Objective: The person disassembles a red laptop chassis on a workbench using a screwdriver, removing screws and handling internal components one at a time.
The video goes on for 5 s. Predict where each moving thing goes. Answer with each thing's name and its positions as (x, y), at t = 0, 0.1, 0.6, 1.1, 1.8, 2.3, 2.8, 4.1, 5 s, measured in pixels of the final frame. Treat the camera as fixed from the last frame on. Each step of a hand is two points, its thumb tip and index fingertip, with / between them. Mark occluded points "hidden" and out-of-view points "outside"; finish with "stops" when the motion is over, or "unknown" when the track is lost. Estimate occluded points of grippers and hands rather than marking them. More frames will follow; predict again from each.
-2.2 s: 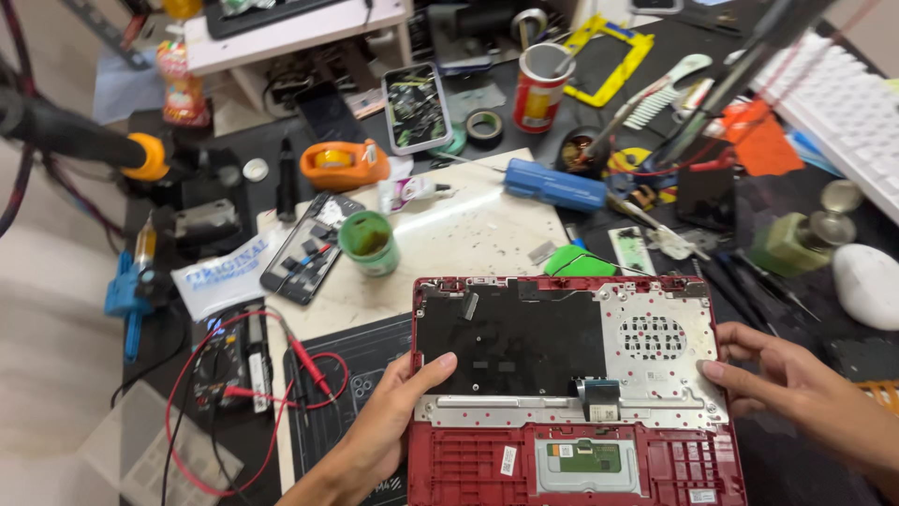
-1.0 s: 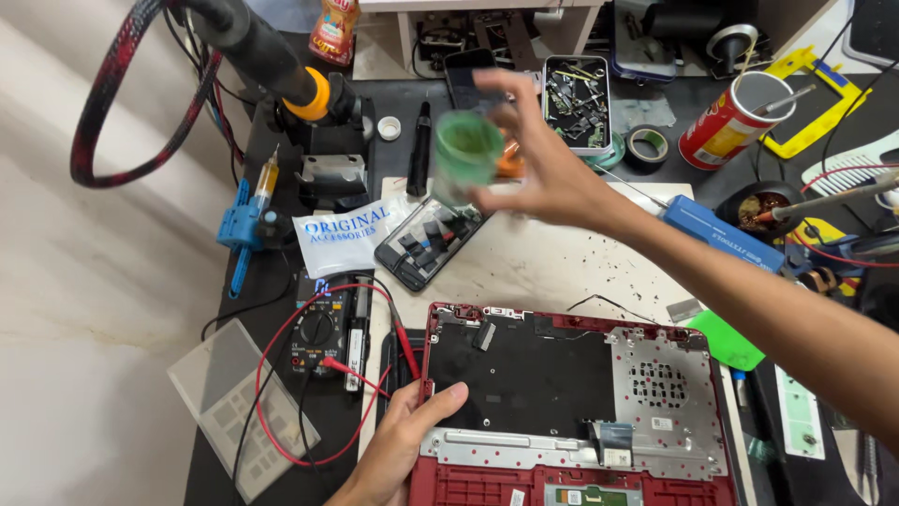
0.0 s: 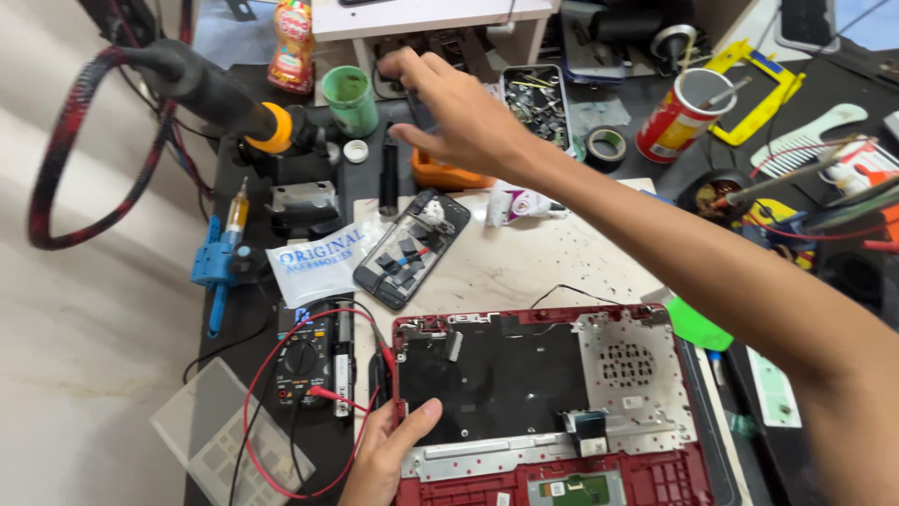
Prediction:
red laptop chassis: (541, 422) (544, 429) (587, 466) (508, 410) (461, 385) (508, 395) (510, 396) (439, 378) (381, 372)
green leaf-shaped pry card: (698, 323) (698, 323) (698, 323) (698, 323) (698, 323) (698, 323) (698, 323) (700, 331) (630, 260)
left hand: (426, 413)/(434, 416) (433, 410)/(433, 419) (475, 418)/(470, 426) (389, 392)/(401, 378) (348, 376)/(353, 349) (391, 387)/(402, 371) (384, 382)/(389, 373) (318, 366)/(334, 356) (263, 374)/(279, 341)
right hand: (395, 135)/(387, 68) (482, 145)/(486, 121) (813, 254)/(814, 250) (867, 300)/(859, 280) (825, 416)/(844, 383) (836, 403)/(858, 386) (793, 409)/(830, 372) (697, 359)/(719, 317) (670, 348)/(663, 303)

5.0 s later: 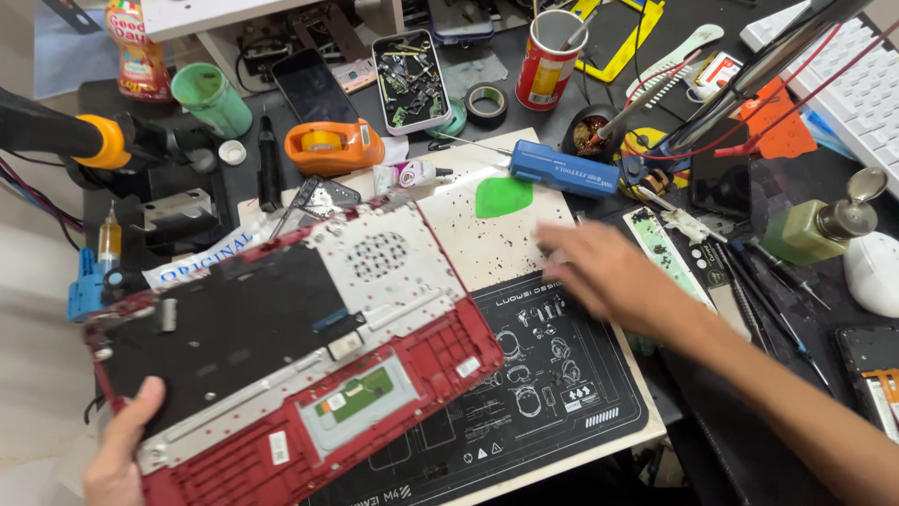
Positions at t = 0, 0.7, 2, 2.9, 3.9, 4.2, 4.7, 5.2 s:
red laptop chassis: (292, 358) (316, 355) (361, 354) (353, 348) (327, 348) (258, 359) (218, 359) (218, 353)
left hand: (153, 383)/(174, 349) (171, 382)/(194, 357) (208, 373)/(244, 364) (200, 368)/(235, 359) (177, 372)/(218, 352) (100, 407)/(144, 379) (32, 424)/(96, 400) (29, 426)/(74, 398)
right hand: (551, 276)/(541, 235) (511, 376)/(488, 306) (517, 347)/(488, 306) (561, 325)/(564, 275) (544, 307)/(544, 259) (528, 321)/(521, 276) (485, 384)/(461, 306) (454, 360)/(426, 294)

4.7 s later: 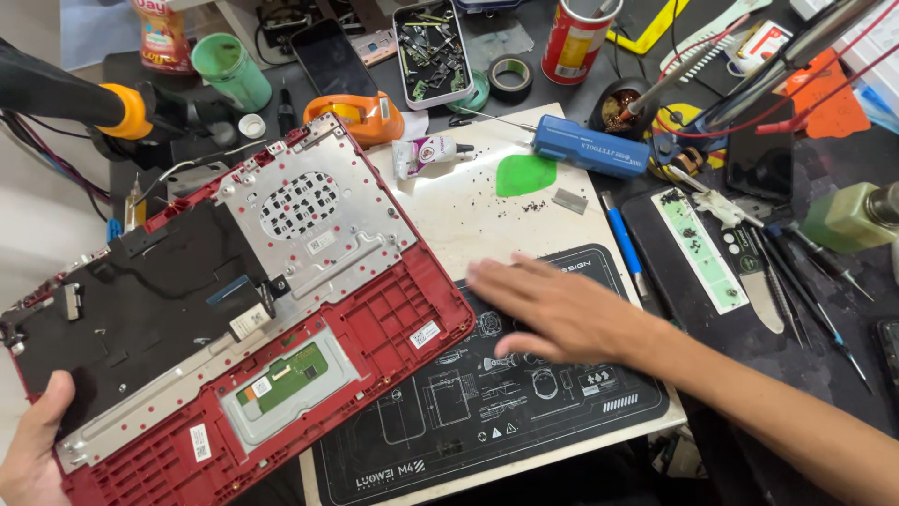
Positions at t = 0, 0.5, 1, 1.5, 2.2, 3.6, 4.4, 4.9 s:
red laptop chassis: (232, 320) (232, 315) (267, 323) hidden hidden (302, 323) (430, 342) (489, 356)
left hand: (54, 375)/(115, 356) (51, 378)/(94, 353) (84, 374)/(126, 350) unknown
right hand: (498, 352)/(475, 273) (466, 328)/(440, 260) (481, 307)/(453, 250) (587, 264)/(563, 227) (567, 283)/(565, 236) (553, 276)/(584, 223) (561, 206)/(569, 200) (597, 214)/(586, 190)

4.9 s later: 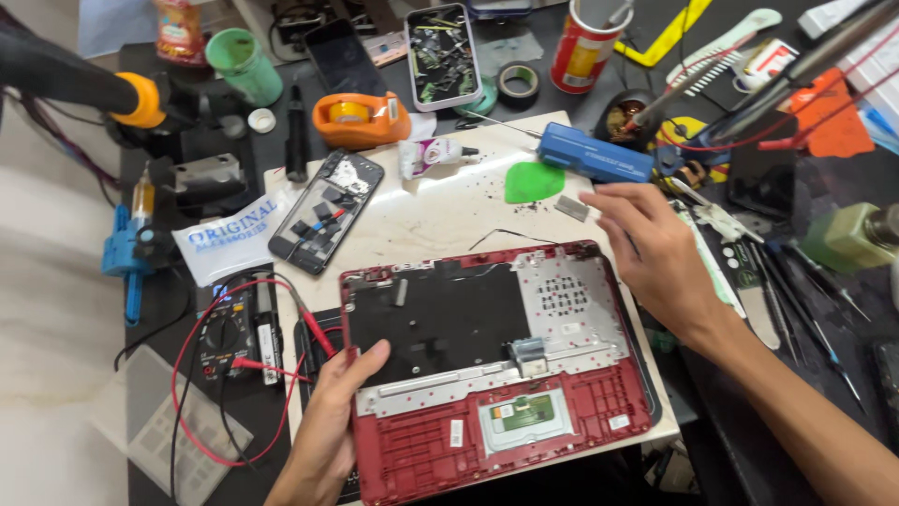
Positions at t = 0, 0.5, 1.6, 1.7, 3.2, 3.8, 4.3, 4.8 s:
red laptop chassis: (492, 365) (500, 361) (514, 355) (508, 359) (515, 356) (515, 352) (513, 349) (512, 345)
left hand: (379, 350)/(383, 351) (352, 335)/(367, 325) (386, 386)/(380, 326) (383, 396)/(378, 337) (399, 418)/(397, 380) (402, 302)/(384, 255) (390, 280)/(383, 259) (380, 265)/(384, 257)
right hand: (601, 226)/(591, 203) (634, 286)/(629, 267) (637, 319)/(637, 282) (642, 338)/(639, 302) (644, 355)/(656, 361) (605, 269)/(612, 230) (605, 256)/(606, 241) (602, 241)/(606, 239)

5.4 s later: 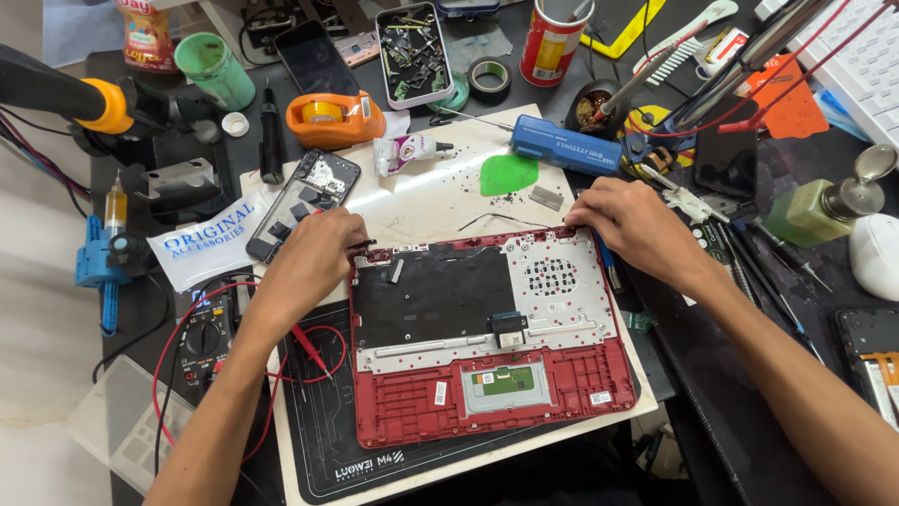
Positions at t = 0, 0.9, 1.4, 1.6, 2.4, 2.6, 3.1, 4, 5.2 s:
red laptop chassis: (489, 335) (495, 339) (497, 349) (501, 343) (567, 349) (630, 360) (711, 414) (702, 444) (740, 440)
opened phone with orange flex cables: (872, 368) (872, 368) (872, 368) (872, 368) (872, 368) (886, 372) outside outside outside
white computer mouse: (877, 256) (877, 256) (877, 256) (877, 256) (877, 256) (877, 256) (877, 256) (877, 256) outside
left hand: (341, 245)/(357, 241) (344, 313)/(355, 274) (337, 292)/(352, 261) (354, 309)/(356, 254) (428, 262)/(440, 231) (513, 257)/(525, 227) (638, 281)/(649, 261) (655, 307)/(652, 288) (673, 312)/(682, 293)
right hand: (574, 215)/(569, 217) (591, 316)/(613, 255) (584, 356)/(608, 282) (591, 345)/(611, 275) (755, 335)/(758, 295) outside/(891, 341) (891, 440)/outside outside (889, 274)/outside

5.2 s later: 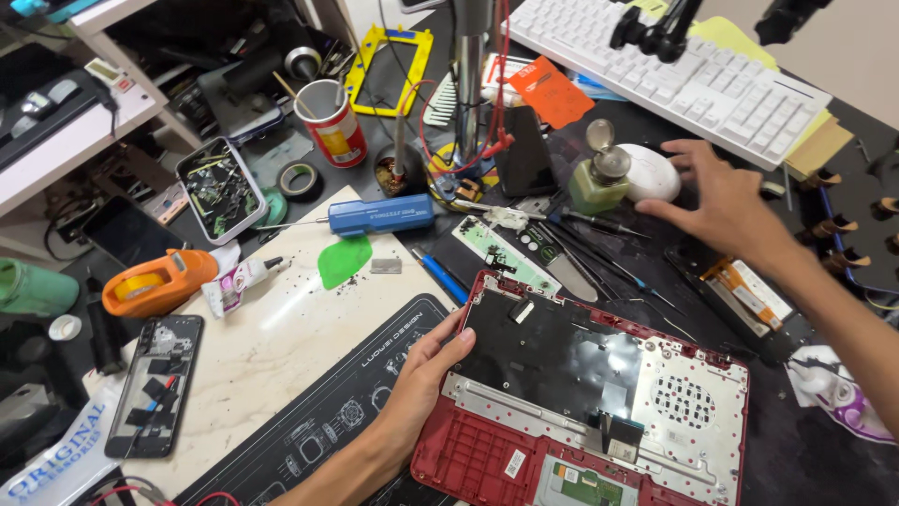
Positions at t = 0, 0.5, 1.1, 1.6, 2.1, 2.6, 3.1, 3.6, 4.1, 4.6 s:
red laptop chassis: (590, 408) (540, 397) (419, 414) (376, 431) (355, 434) (372, 438) (378, 448) stops
white computer mouse: (648, 174) (612, 187) stops
red cylindrical can: (332, 124) (332, 124) (332, 124) (332, 124) (332, 124) (322, 132) (320, 122) (384, 289) (441, 236) (442, 245)
long black-handled brush: hidden hidden hidden (386, 262) (249, 92) (274, 93) (294, 94) (364, 246) (434, 188) (429, 212)
left hand: (471, 331)/(489, 304) (413, 341)/(437, 311) (282, 385)/(310, 347) (240, 404)/(271, 365) (226, 419)/(248, 380) (238, 433)/(241, 401) (270, 475)/(237, 415) (375, 356)/(332, 270) (438, 292)/(434, 206) (422, 299)/(422, 221)
right hand: (644, 211)/(670, 148) (701, 164)/(716, 161) (662, 245)/(650, 221) (410, 219)/(410, 170) (241, 52)/(238, 0) (267, 101)/(264, 38) (269, 128)/(284, 27) (337, 326)/(351, 186) (570, 237)/(578, 231) (592, 269)/(593, 257)

